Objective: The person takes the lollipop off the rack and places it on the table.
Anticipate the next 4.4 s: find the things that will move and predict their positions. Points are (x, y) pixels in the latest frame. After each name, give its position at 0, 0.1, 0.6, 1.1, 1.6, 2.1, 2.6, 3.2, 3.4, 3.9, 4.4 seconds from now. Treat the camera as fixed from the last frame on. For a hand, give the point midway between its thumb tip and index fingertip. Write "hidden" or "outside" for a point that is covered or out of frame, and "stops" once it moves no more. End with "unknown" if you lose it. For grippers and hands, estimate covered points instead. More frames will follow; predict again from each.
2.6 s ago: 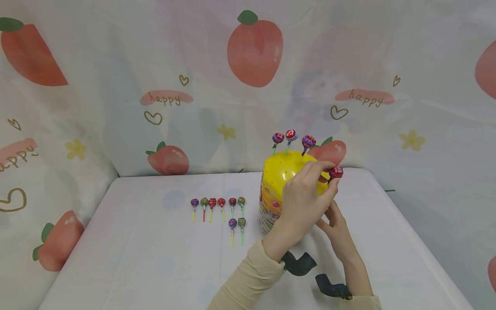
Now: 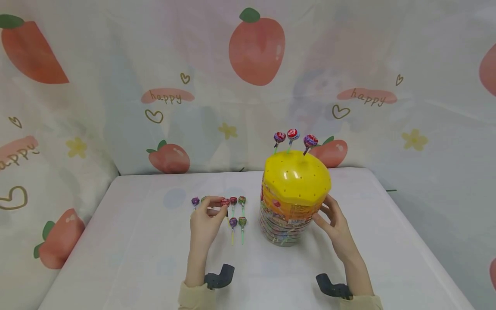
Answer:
dark red lollipop with yellow stick: (226, 202) (222, 203) (220, 215) (224, 221) stops
left hand: (235, 203) (231, 204) (228, 213) (232, 217) (233, 220) (231, 219) (231, 209) (248, 200) (255, 196) (275, 180) (295, 162)

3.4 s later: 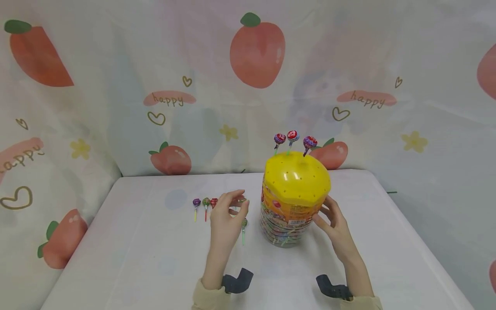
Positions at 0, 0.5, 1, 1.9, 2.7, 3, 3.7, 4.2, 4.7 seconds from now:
purple lollipop with yellow stick: (310, 143) (310, 143) (310, 143) (310, 142) (313, 146) (307, 158) (274, 183) (253, 192) (235, 200)
left hand: (256, 197) (276, 181) (295, 163) (319, 144) (321, 147) (314, 159) (283, 184) (262, 191) (245, 197)

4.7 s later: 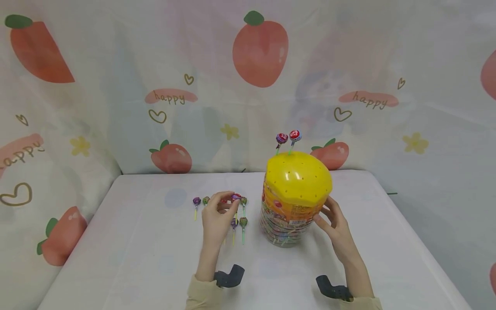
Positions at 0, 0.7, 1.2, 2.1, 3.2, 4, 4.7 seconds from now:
purple lollipop with yellow stick: (236, 199) (219, 210) (216, 217) (218, 222) stops
left hand: (246, 196) (228, 209) (224, 215) (226, 219) (228, 204) (250, 192) (265, 159)

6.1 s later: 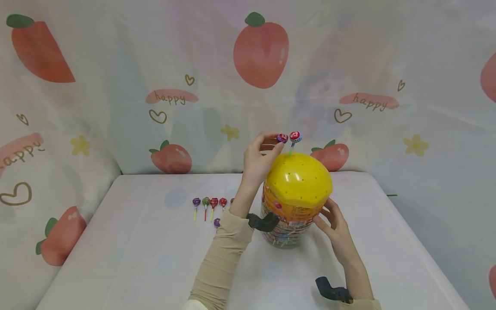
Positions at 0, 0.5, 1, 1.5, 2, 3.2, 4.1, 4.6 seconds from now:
purple lollipop with green stick: (282, 139) (276, 133) (259, 149) (239, 173) (222, 194) (208, 220) (210, 223) (210, 224)
left hand: (289, 140) (283, 135) (268, 151) (248, 174) (231, 196) (217, 219) stops

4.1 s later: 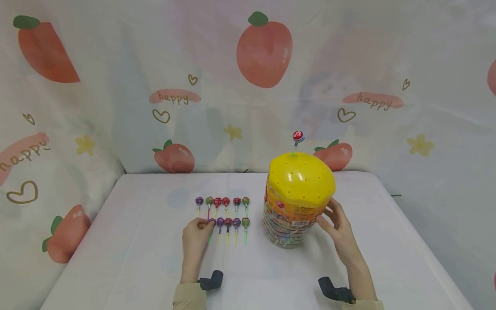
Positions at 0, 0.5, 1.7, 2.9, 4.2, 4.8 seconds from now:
red and blue lollipop with green stick: (298, 136) (298, 136) (298, 136) (298, 136) (297, 132) (288, 141)
left hand: (220, 222) (217, 220) (250, 185) (293, 140) (306, 134) (296, 144)

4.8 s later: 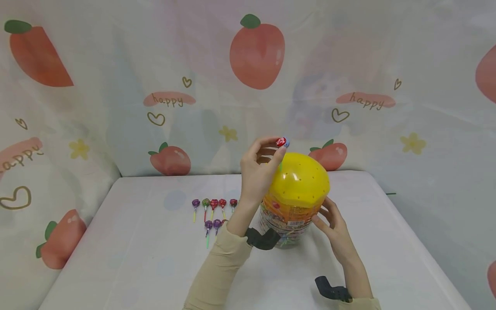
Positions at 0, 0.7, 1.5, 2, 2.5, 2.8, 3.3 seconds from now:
red and blue lollipop with green stick: (282, 142) (256, 180) (228, 198) (208, 206) (196, 217) (198, 219) (200, 222)
left hand: (290, 145) (265, 180) (239, 198) (217, 206) (206, 215) (207, 219) (208, 222)

